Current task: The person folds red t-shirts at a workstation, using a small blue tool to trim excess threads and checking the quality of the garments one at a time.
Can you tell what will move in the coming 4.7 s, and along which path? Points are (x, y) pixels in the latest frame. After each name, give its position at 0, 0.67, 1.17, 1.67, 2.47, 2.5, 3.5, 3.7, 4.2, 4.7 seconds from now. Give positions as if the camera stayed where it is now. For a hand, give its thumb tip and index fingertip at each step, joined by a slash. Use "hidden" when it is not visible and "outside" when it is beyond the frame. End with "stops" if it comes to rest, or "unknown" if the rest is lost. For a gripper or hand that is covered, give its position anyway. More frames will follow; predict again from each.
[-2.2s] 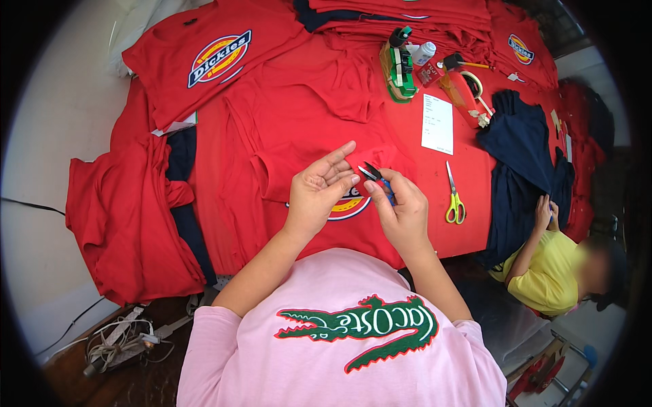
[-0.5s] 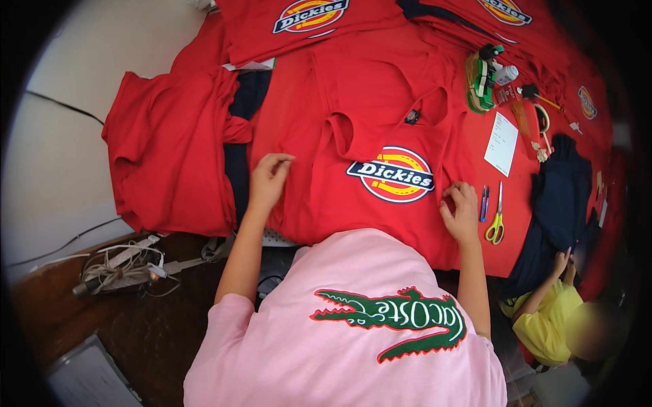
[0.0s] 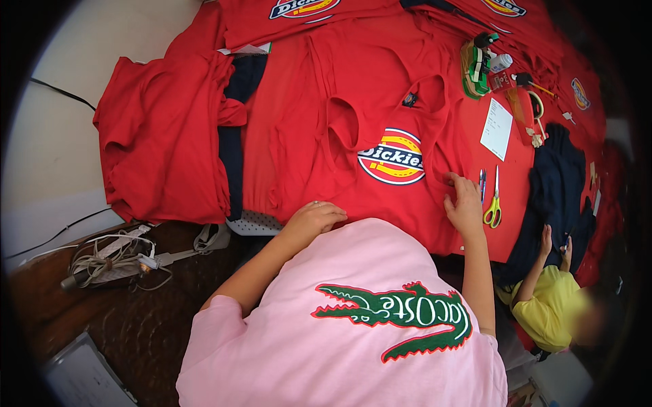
red Dickies tank top: (379, 168) (395, 175) (461, 311) (391, 314) (493, 272) (484, 239) (374, 161) (380, 158) (377, 151) (377, 147)
left hand: (331, 221)/(343, 215) (304, 182)/(303, 170) (236, 228)/(233, 218) (299, 303)/(297, 296) (199, 159)/(181, 90) (204, 104)/(194, 54) (261, 183)/(265, 176) (296, 143)/(295, 136) (352, 114)/(347, 82) (346, 93)/(345, 66)
right hand: (449, 196)/(450, 176) (479, 209)/(483, 204) (562, 294)/(567, 286) (450, 343)/(452, 339) (600, 258)/(608, 242) (604, 234)/(610, 217) (458, 215)/(465, 203) (460, 174)/(462, 161) (417, 136)/(437, 111) (419, 128)/(440, 104)

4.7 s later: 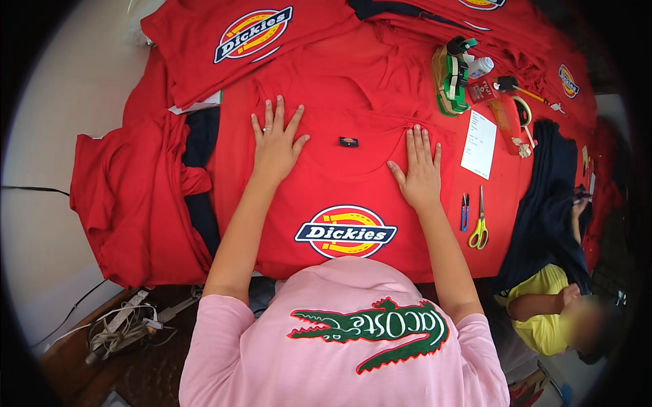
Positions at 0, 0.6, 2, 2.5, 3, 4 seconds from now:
red Dickies tank top: (346, 195) (349, 199) (347, 199) (345, 197) (347, 192) (337, 181)
left hand: (308, 136)/(302, 106) (340, 171)/(323, 138) (326, 137)/(297, 101) (302, 246)/(284, 216) (267, 226)/(258, 213) (248, 244)/(239, 239)
right hand: (392, 161)/(414, 131) (364, 171)/(377, 140) (380, 162)/(416, 134) (389, 254)/(402, 227) (416, 259)/(429, 240) (422, 258)/(428, 253)

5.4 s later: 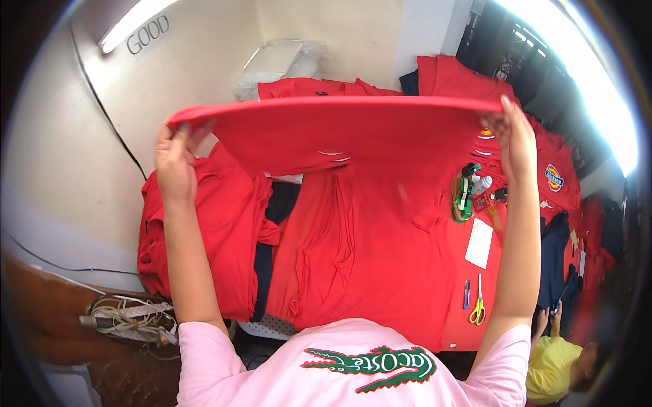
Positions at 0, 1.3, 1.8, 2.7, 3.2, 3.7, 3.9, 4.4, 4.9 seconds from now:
blue thread snips: (467, 294) (467, 294) (467, 294) (467, 294) (467, 294) (465, 292) (466, 286) (385, 278) (396, 273)
red Dickies tank top: (341, 127) (329, 150) stops
red tank top: (377, 244) (378, 266) (372, 318) (376, 311) (377, 310) (383, 309) (381, 309) (372, 307) (370, 307)
left hand: (184, 127)/(192, 115) (320, 256)/(318, 255) (290, 332)/(283, 335) (356, 311)/(350, 283) (342, 257)/(341, 242) (381, 278)/(384, 273) (383, 277)/(384, 273) (374, 261)/(374, 259) (371, 260)/(370, 260)
right hand: (502, 103)/(493, 102) (454, 275)/(458, 278) (453, 356)/(456, 356) (438, 297)/(437, 289) (434, 267)/(437, 260) (464, 293)/(469, 288) (464, 286)/(465, 282) (381, 280)/(384, 282) (393, 273)/(392, 277)

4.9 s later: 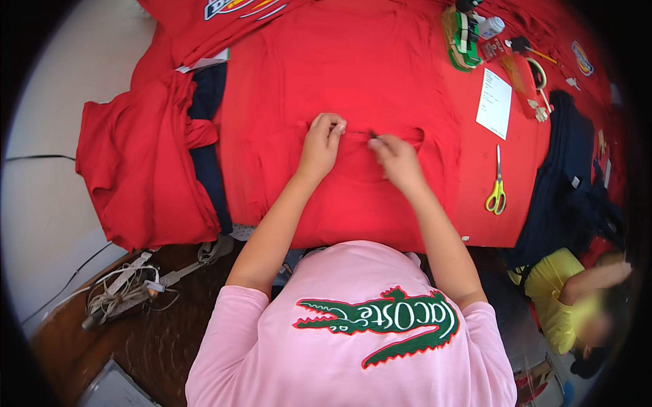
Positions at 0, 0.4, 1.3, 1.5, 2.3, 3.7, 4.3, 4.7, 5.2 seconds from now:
blue thread snips: (378, 141) (486, 157) (483, 169) stops
red tank top: (354, 188) (356, 189) (356, 228) (354, 220) (354, 203) (365, 201) (362, 203) (366, 207) (380, 233)
left hand: (340, 127)/(339, 128) (264, 210)/(270, 204) (276, 246)/(278, 242) (277, 238)/(273, 228) (289, 220)/(290, 218) (389, 191)/(384, 166) (358, 183)/(360, 166) (342, 185)/(351, 182) (308, 183)/(318, 188)
right hand: (376, 141)/(377, 146) (482, 155)/(485, 156) (442, 240)/(438, 234) (455, 222)/(452, 217) (460, 225)/(455, 228) (396, 207)/(395, 195) (429, 252)/(434, 243) (436, 256)/(443, 251) (469, 253)/(467, 257)

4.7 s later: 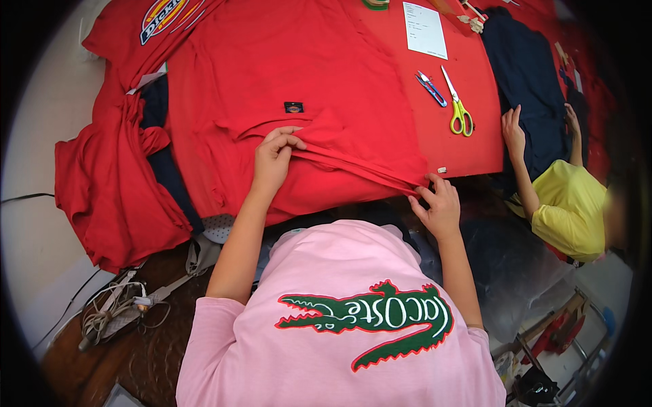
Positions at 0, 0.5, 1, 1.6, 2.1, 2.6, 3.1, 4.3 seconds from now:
red tank top: (326, 168) (343, 185) (328, 182) (298, 153) (285, 155) (348, 121) (320, 130) (390, 141)
left hand: (291, 149)/(299, 142) (248, 150)/(259, 151) (241, 133)/(246, 130) (198, 111)/(254, 85) (175, 125)/(223, 87) (364, 104)/(369, 81) (238, 149)/(248, 148) (271, 205)/(276, 199)
right hand: (416, 197)/(422, 190) (445, 177)/(445, 181) (440, 182)/(439, 176) (359, 258)/(350, 258) (371, 248)/(357, 249) (455, 137)/(458, 125) (332, 28)/(337, 19) (527, 116)/(504, 96)

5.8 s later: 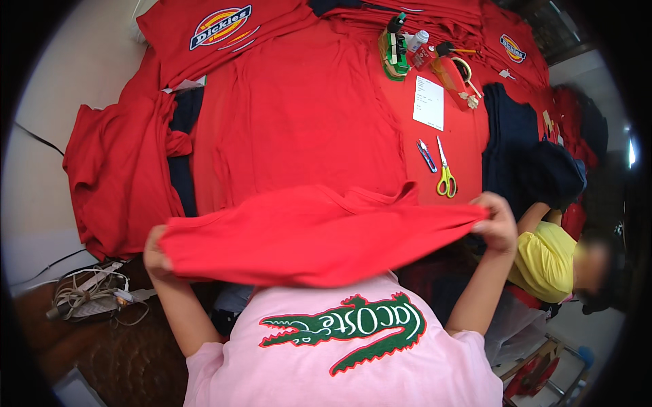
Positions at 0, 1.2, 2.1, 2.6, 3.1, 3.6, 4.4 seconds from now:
red tank top: (321, 234) (321, 122) (312, 144) (326, 130) (322, 112) (312, 114) (329, 120)
left hand: (172, 250)/(182, 231) (231, 177)/(237, 167) (221, 208)/(223, 196) (223, 175)/(223, 171) (331, 181)/(335, 159) (238, 154)/(228, 137) (236, 148)/(237, 138)
right hand: (472, 231)/(476, 218) (422, 184)/(420, 178) (422, 207)/(421, 194) (432, 181)/(434, 178) (337, 177)/(330, 153) (399, 159)/(407, 140) (447, 179)/(452, 171)

